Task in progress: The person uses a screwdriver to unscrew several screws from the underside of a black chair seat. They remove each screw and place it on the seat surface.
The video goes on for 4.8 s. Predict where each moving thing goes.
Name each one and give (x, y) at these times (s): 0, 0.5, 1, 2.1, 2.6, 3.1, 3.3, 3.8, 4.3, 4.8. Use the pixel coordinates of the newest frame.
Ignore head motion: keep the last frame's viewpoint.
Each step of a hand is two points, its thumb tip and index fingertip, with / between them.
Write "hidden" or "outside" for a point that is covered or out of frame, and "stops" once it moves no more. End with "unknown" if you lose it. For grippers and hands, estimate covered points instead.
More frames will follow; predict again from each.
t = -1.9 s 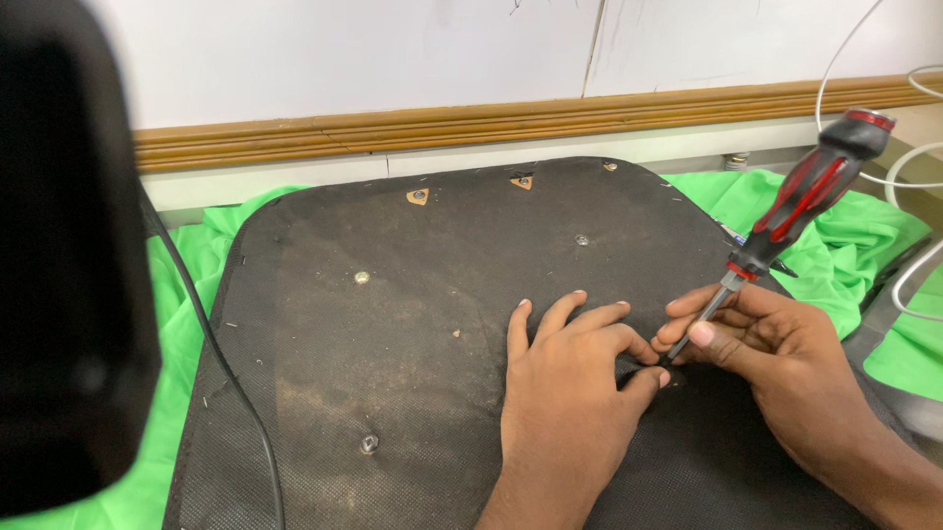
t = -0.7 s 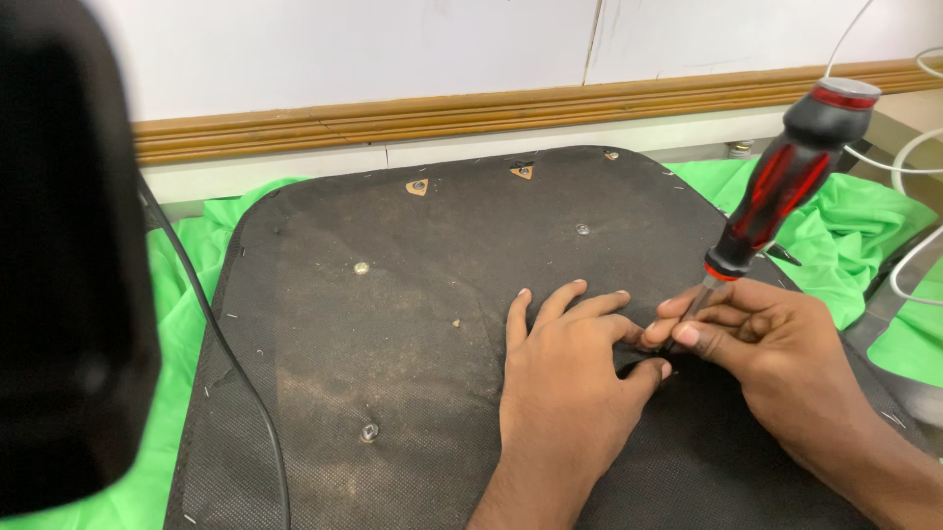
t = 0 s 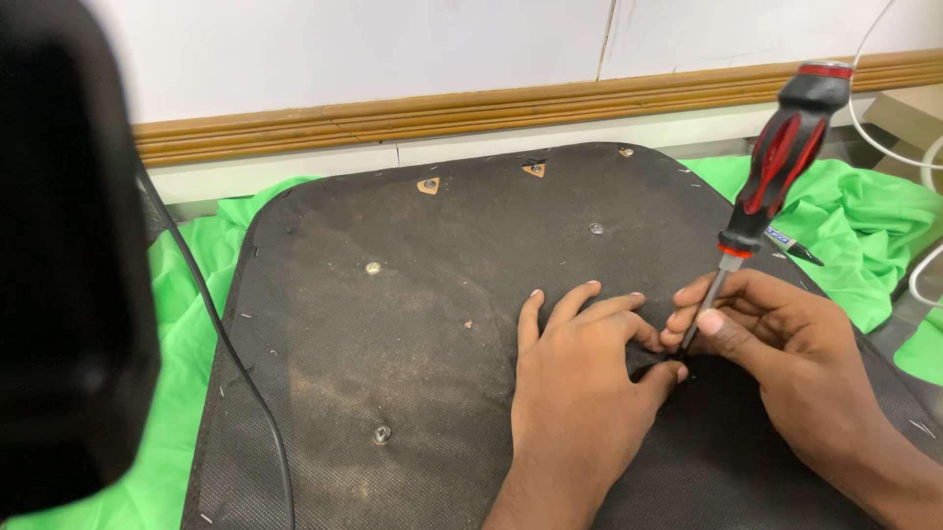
red and black screwdriver: (753, 212) (705, 207) (732, 202) (745, 226) (714, 225) (768, 229) (772, 233) (764, 226) (755, 237) (762, 263)
small black screw: (679, 358) (686, 358) (655, 341) (677, 369) (678, 362) stops
left hand: (680, 377)/(653, 352) (635, 346)/(610, 284) (606, 304)/(560, 243) (665, 370)/(632, 296) stops
right hand: (706, 318)/(684, 306) (695, 316)/(669, 299) (687, 289)/(673, 281) (693, 327)/(687, 316) (689, 319)/(675, 308) (714, 317)/(696, 305) (706, 331)/(701, 321) (709, 328)/(703, 315) (704, 331)/(704, 324) (697, 347)/(701, 332)

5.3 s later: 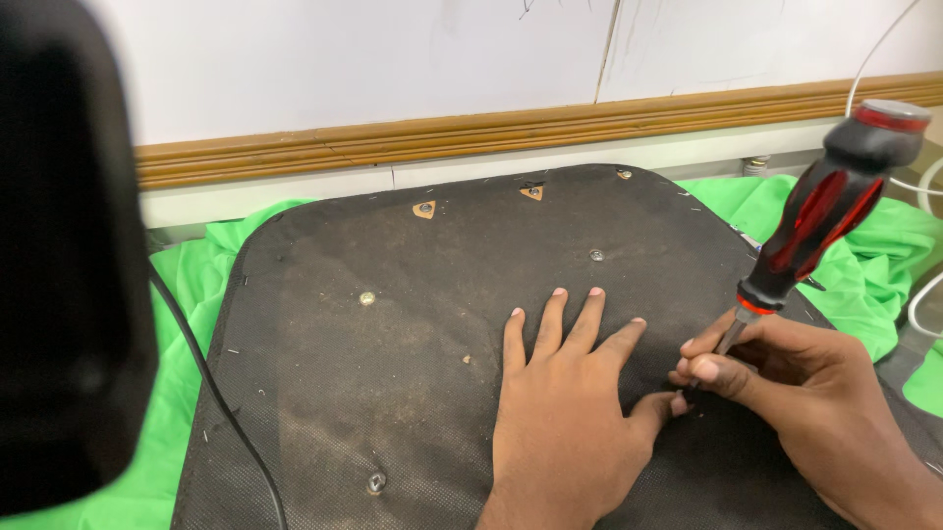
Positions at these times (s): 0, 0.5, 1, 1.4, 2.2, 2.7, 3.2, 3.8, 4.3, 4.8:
red and black screwdriver: (784, 265) (786, 268) (799, 277) (785, 269) (761, 252) (806, 268) (815, 277) (775, 262) (740, 260) (746, 260)
left hand: (665, 397)/(626, 324) (619, 335)/(573, 255) (612, 319)/(567, 245) (613, 313)/(568, 239) (599, 306)/(566, 246) stops
right hand: (704, 366)/(701, 356) (709, 363)/(701, 351) (707, 374)/(702, 366) (714, 369)/(707, 367) (711, 364)/(703, 349) (724, 368)/(721, 351) (707, 377)/(709, 360) (706, 373)/(702, 357) (700, 367)/(696, 359) (690, 372)/(694, 348)

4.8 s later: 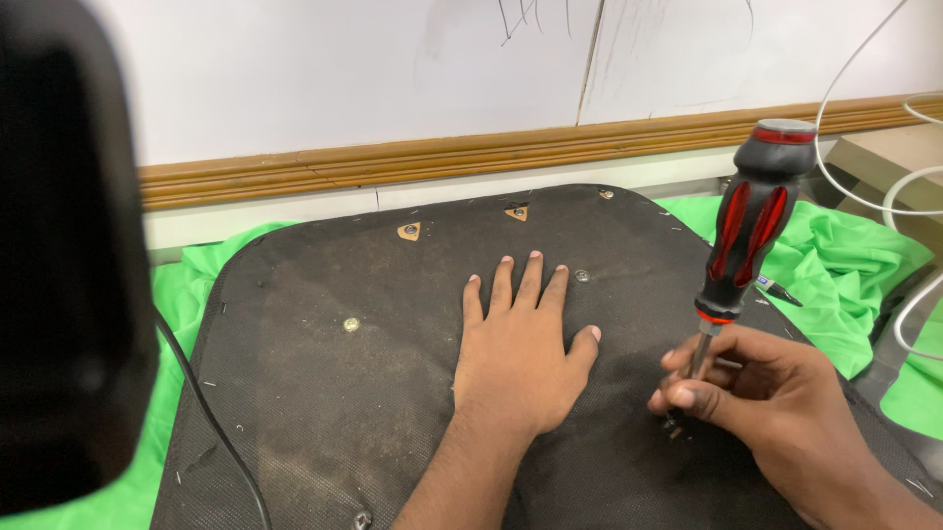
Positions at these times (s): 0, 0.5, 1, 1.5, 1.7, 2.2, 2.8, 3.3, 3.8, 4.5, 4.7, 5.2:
red and black screwdriver: (731, 275) (758, 275) (756, 269) (779, 282) (777, 277) (827, 318) (806, 295) (786, 282) (814, 288) (795, 277) (823, 298) (800, 280)
right hand: (678, 388)/(681, 363) (704, 378)/(690, 367) (703, 367)/(694, 357) (701, 382)/(701, 368) (711, 377)/(704, 358) (710, 392)/(703, 382) (714, 388)/(701, 376) (707, 398)/(709, 377) (708, 388)/(705, 378) (702, 388)/(699, 364) (702, 396)/(703, 385) (706, 393)/(691, 343)

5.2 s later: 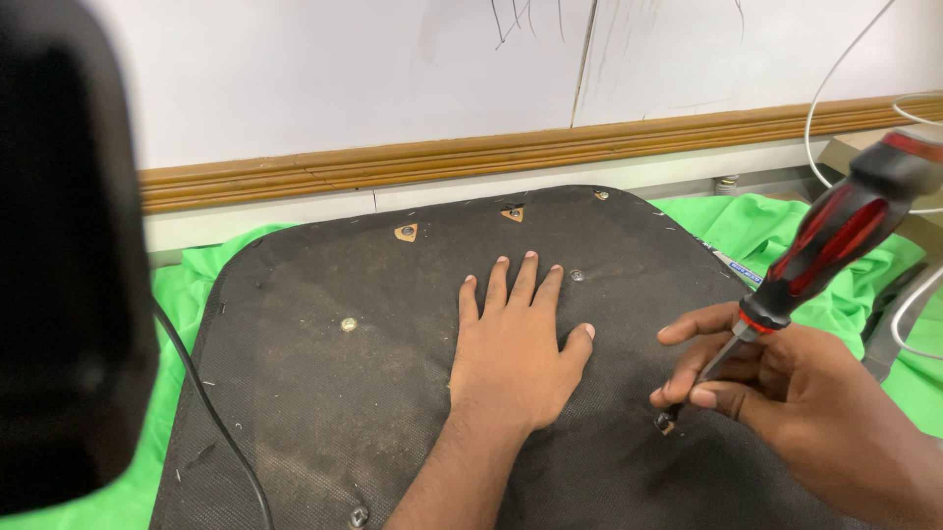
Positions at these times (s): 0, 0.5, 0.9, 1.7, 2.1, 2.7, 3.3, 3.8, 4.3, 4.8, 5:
red and black screwdriver: (791, 281) (794, 299) (759, 276) (778, 277) (759, 263) (766, 263) (806, 285) (815, 298) (791, 274) (809, 291) (814, 284)
right hand: (701, 394)/(685, 344) (703, 396)/(707, 369) (692, 389)/(687, 367) (702, 381)/(702, 355) (695, 378)/(691, 348) (707, 363)/(691, 353) (710, 377)/(697, 337) (696, 393)/(709, 369) (706, 382)/(696, 357) (689, 388)/(699, 357) (689, 386)/(692, 353)

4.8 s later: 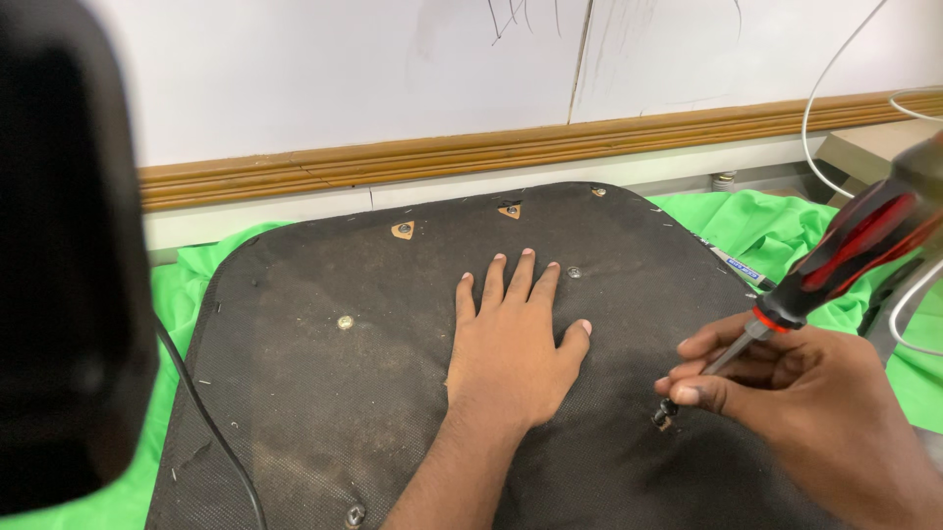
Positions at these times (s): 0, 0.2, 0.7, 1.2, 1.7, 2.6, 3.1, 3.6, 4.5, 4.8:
red and black screwdriver: (806, 287) (811, 280) (791, 271) (793, 285) (743, 257) (771, 274) (736, 258) (661, 256) (622, 256) (584, 288)
right hand: (686, 385)/(697, 354) (687, 383)/(690, 350) (697, 382)/(685, 357) (699, 381)/(694, 350) (698, 359)/(688, 344) (692, 379)/(689, 367) (699, 360)/(684, 365) (673, 356)/(653, 356) (673, 310)/(654, 362) (650, 322)/(653, 373)

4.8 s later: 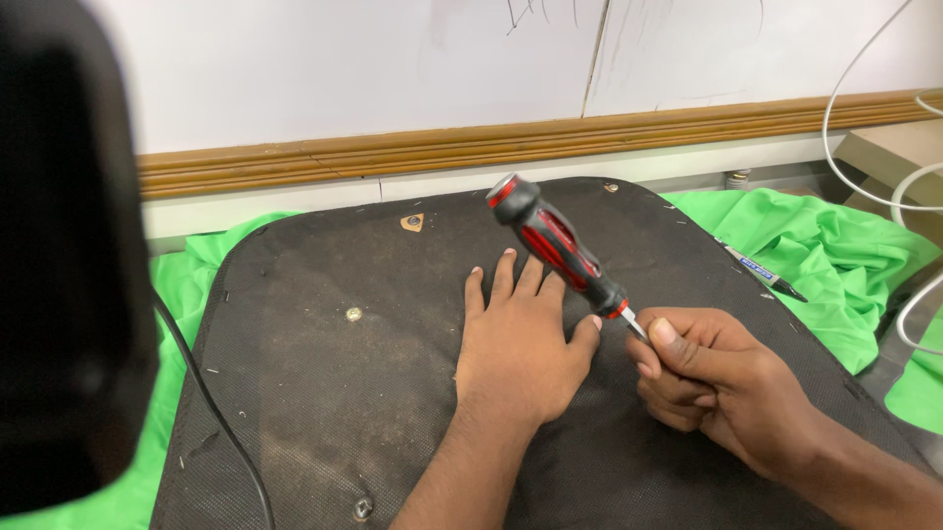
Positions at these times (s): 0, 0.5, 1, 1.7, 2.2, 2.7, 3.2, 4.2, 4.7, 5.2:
red and black screwdriver: (592, 284) (698, 244) (768, 266) (789, 256) (794, 254) (766, 251) (774, 255) (773, 252) (777, 252) (746, 252)
right hand: (659, 320)/(660, 372) (707, 297)/(687, 334) (740, 323)/(706, 345) (740, 333)/(717, 342) (736, 332)/(717, 341) (718, 342)/(700, 351) (708, 351)/(692, 342) (720, 345)/(717, 330) (705, 362)/(686, 343) (704, 355)/(694, 346)

